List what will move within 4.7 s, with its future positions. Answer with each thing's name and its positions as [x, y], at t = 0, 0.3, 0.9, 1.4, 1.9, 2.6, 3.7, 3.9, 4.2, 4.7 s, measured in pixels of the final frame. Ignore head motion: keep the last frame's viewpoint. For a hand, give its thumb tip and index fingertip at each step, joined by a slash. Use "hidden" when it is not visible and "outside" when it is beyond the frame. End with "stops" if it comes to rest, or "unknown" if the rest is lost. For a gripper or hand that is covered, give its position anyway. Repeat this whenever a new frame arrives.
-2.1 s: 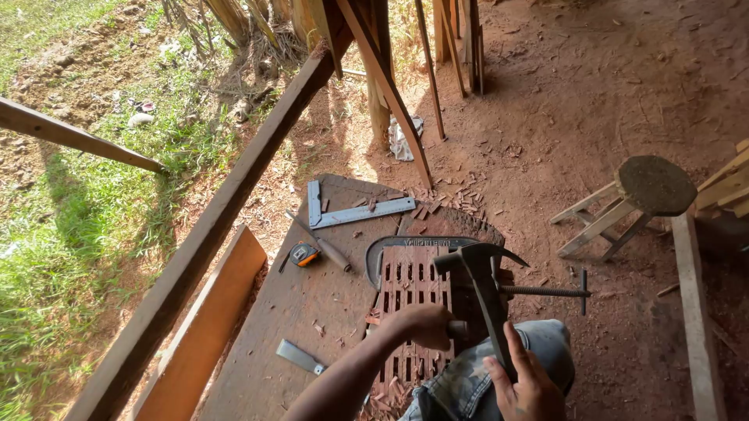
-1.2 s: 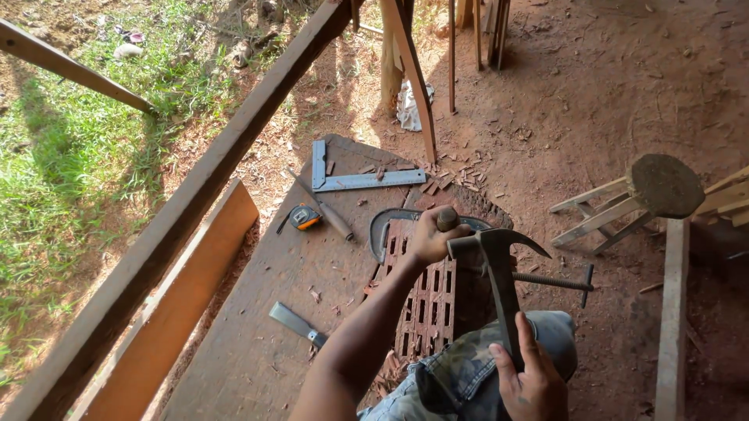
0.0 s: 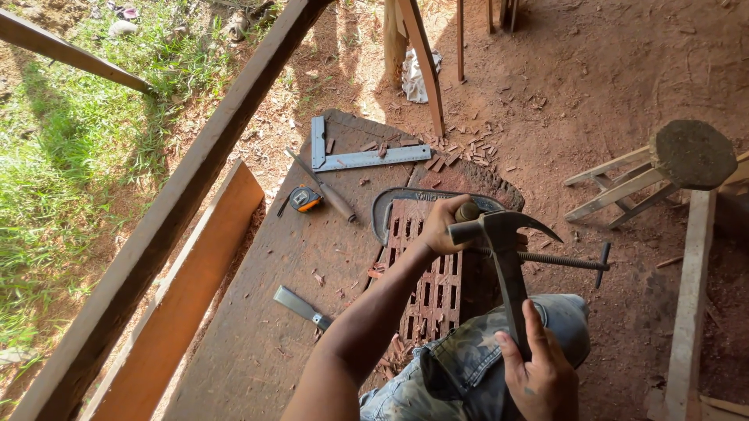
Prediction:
black claw hammer: [509, 270] [514, 268] [519, 265] [527, 254] [488, 248] [476, 246] [550, 268] [558, 268] [562, 273] [556, 274]
narrow wooden-handled chisel: [454, 225] [453, 223] [433, 207] [444, 217] [444, 225] [437, 235] [448, 218] [454, 206] [459, 187] [455, 277]
left hand: [484, 226]/[478, 218] [488, 231]/[484, 216] [459, 199]/[450, 201] [472, 211]/[460, 209] [471, 218]/[464, 213] [473, 233]/[474, 222] [478, 212]/[465, 220] [475, 183]/[466, 202] [483, 152]/[473, 171] [465, 287]/[473, 282]
right hand: [500, 334]/[530, 298] [503, 335]/[532, 299] [509, 330]/[538, 296] [515, 322]/[547, 286] [489, 319]/[509, 276] [485, 308]/[504, 262] [538, 330]/[564, 302] [548, 333]/[575, 305] [549, 339]/[577, 310] [545, 335]/[570, 304]

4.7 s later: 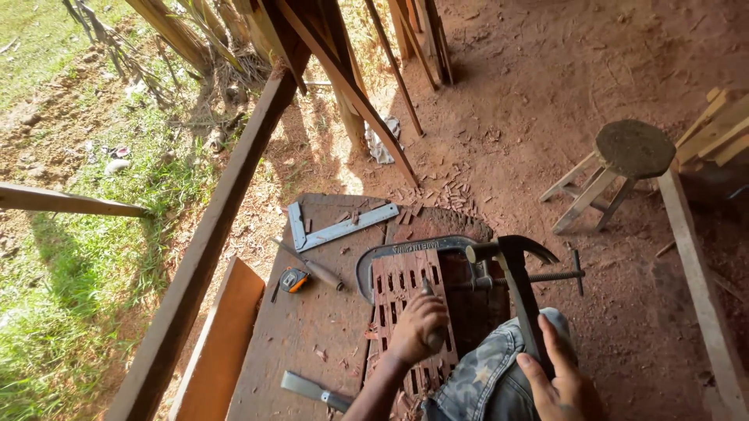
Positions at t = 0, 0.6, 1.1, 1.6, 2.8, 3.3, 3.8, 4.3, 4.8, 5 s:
black claw hammer: [522, 290] [530, 293] [539, 290] [493, 253] [473, 256] [505, 295] [518, 283] [506, 293] stops
narrow wooden-handled chisel: [432, 316] [391, 264] [391, 266] [392, 274] [416, 272] [414, 242] [436, 321] [379, 270] [405, 264] [402, 269]
left hand: [444, 323]/[449, 317] [398, 239]/[388, 246] [390, 246]/[390, 253] [404, 253]/[403, 264] [437, 259]/[427, 263] [432, 216]/[425, 229] [455, 340]/[449, 333] [396, 252]/[381, 242] [417, 243]/[413, 252] [421, 253]/[417, 261]
right hand: [527, 354]/[544, 316] [533, 358]/[553, 323] [543, 362]/[564, 328] [499, 331]/[516, 279] [482, 336]/[494, 286] [515, 356]/[525, 316] [526, 343]/[542, 307] [516, 357]/[527, 314] [524, 359]/[537, 323] [521, 360]/[536, 326]

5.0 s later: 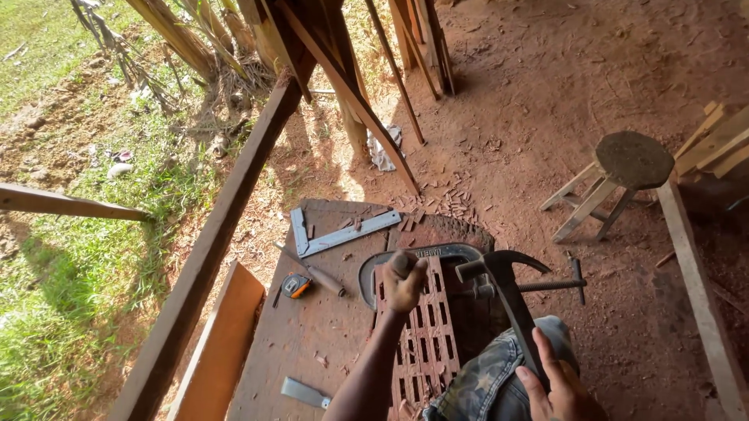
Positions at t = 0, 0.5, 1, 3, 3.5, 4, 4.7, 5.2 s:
black claw hammer: [513, 302] [520, 305] [523, 308] hidden hidden [554, 336] [519, 301] [550, 276]
narrow wooden-handled chisel: [405, 275] [411, 246] [408, 243] [417, 291] [426, 290] [424, 284] [412, 247] [416, 261]
left hand: [424, 259]/[420, 267] [430, 227]/[422, 236] [424, 224]/[420, 232] [436, 302]/[427, 294] [450, 301]/[438, 292] [446, 275]/[438, 273] [434, 235]/[424, 242] [440, 252]/[431, 254]

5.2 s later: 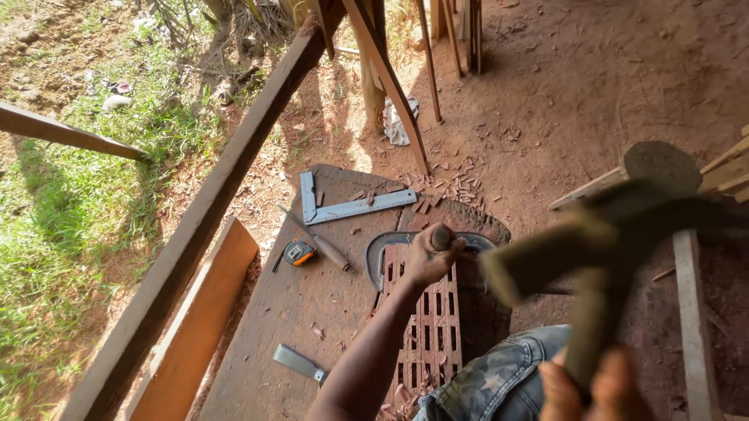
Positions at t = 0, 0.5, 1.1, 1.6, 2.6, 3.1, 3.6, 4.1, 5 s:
black claw hammer: [602, 292] [596, 250] [511, 263] [507, 306] [541, 302] [538, 310] [540, 309] [546, 309] [450, 259]
narrow wooden-handled chisel: [438, 250] [434, 251] [429, 252] [433, 259] [437, 214] [417, 261] [410, 249] [409, 249] [415, 257]
left hand: [465, 244]/[454, 246] [462, 247]/[454, 246] [454, 250]/[444, 244] [461, 254]/[454, 249] [450, 179]/[441, 193] [437, 243]/[430, 243] [419, 227]/[417, 231] [413, 228]/[413, 236] [427, 237]/[423, 236]
right hand: [520, 347]/[537, 316] [553, 356]/[596, 311] [505, 352]/[529, 303] [521, 369]/[533, 324] [538, 360]/[557, 333] [536, 370]/[555, 341] [541, 371]/[562, 342] [547, 369]/[568, 341] [474, 334]/[476, 280]

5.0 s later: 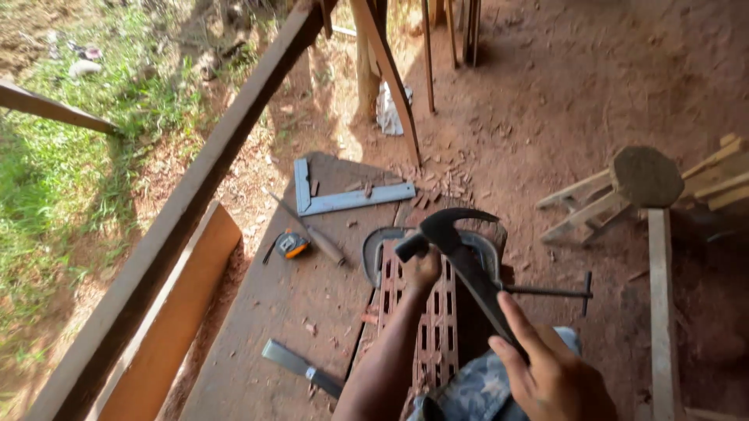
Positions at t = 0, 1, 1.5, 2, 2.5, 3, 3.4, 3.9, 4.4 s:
black claw hammer: [473, 274] [509, 310] [548, 317] [541, 316] [544, 321] [559, 327] [535, 326] stops
narrow wooden-handled chisel: [421, 264] [436, 276] [438, 230] [434, 227] [352, 324] [340, 328] stops
wide black-handled chisel: [310, 372] [310, 372] [310, 372] [310, 372] [310, 372] [310, 372] [328, 397] [447, 273] [456, 267]
left hand: [435, 245]/[430, 243] [470, 273]/[469, 266] [468, 211]/[457, 225] [462, 213]/[452, 209] [367, 333]/[382, 328] [358, 377]/[371, 364] [343, 404]/[349, 390] [472, 265]/[464, 255] [485, 250]/[475, 245]
right hand: [496, 353]/[500, 298] [516, 375]/[530, 327] [547, 375]/[560, 346] [542, 377]/[561, 342] [543, 381]/[559, 345] [550, 388]/[573, 352] [533, 389]/[554, 354] stops

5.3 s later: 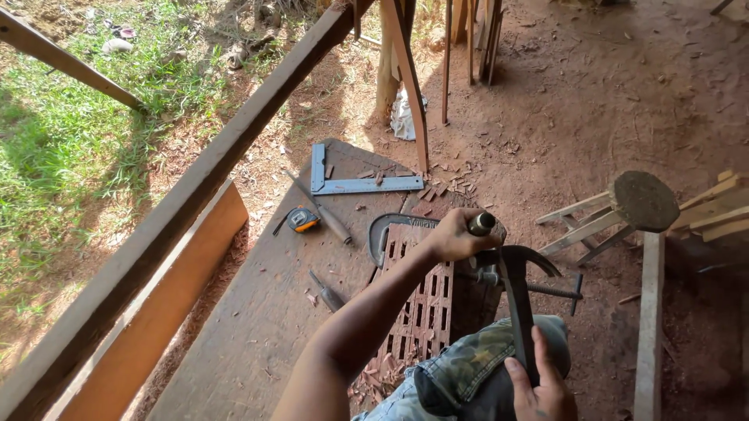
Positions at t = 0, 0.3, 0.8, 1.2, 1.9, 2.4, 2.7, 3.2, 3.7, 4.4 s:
black claw hammer: [518, 301] [517, 299] [518, 296] [529, 298] [528, 300] [538, 301] [599, 263] [604, 256] [556, 260] [522, 305]
left hand: [497, 244]/[492, 237] [493, 245]/[489, 239] [485, 244]/[483, 238] [483, 245]/[482, 240] [487, 234]/[482, 229] [486, 236]/[480, 230] [484, 244]/[479, 240] [476, 246]/[470, 241] [478, 249]/[476, 243] [486, 233]/[476, 232]
right hand: [512, 359]/[536, 328] [512, 359]/[536, 329] [511, 360]/[537, 328] [518, 359]/[546, 330] [517, 361]/[545, 332] [528, 363]/[556, 333] [557, 340]/[602, 303] [565, 345]/[602, 305] [542, 345]/[573, 305] [513, 359]/[533, 335]

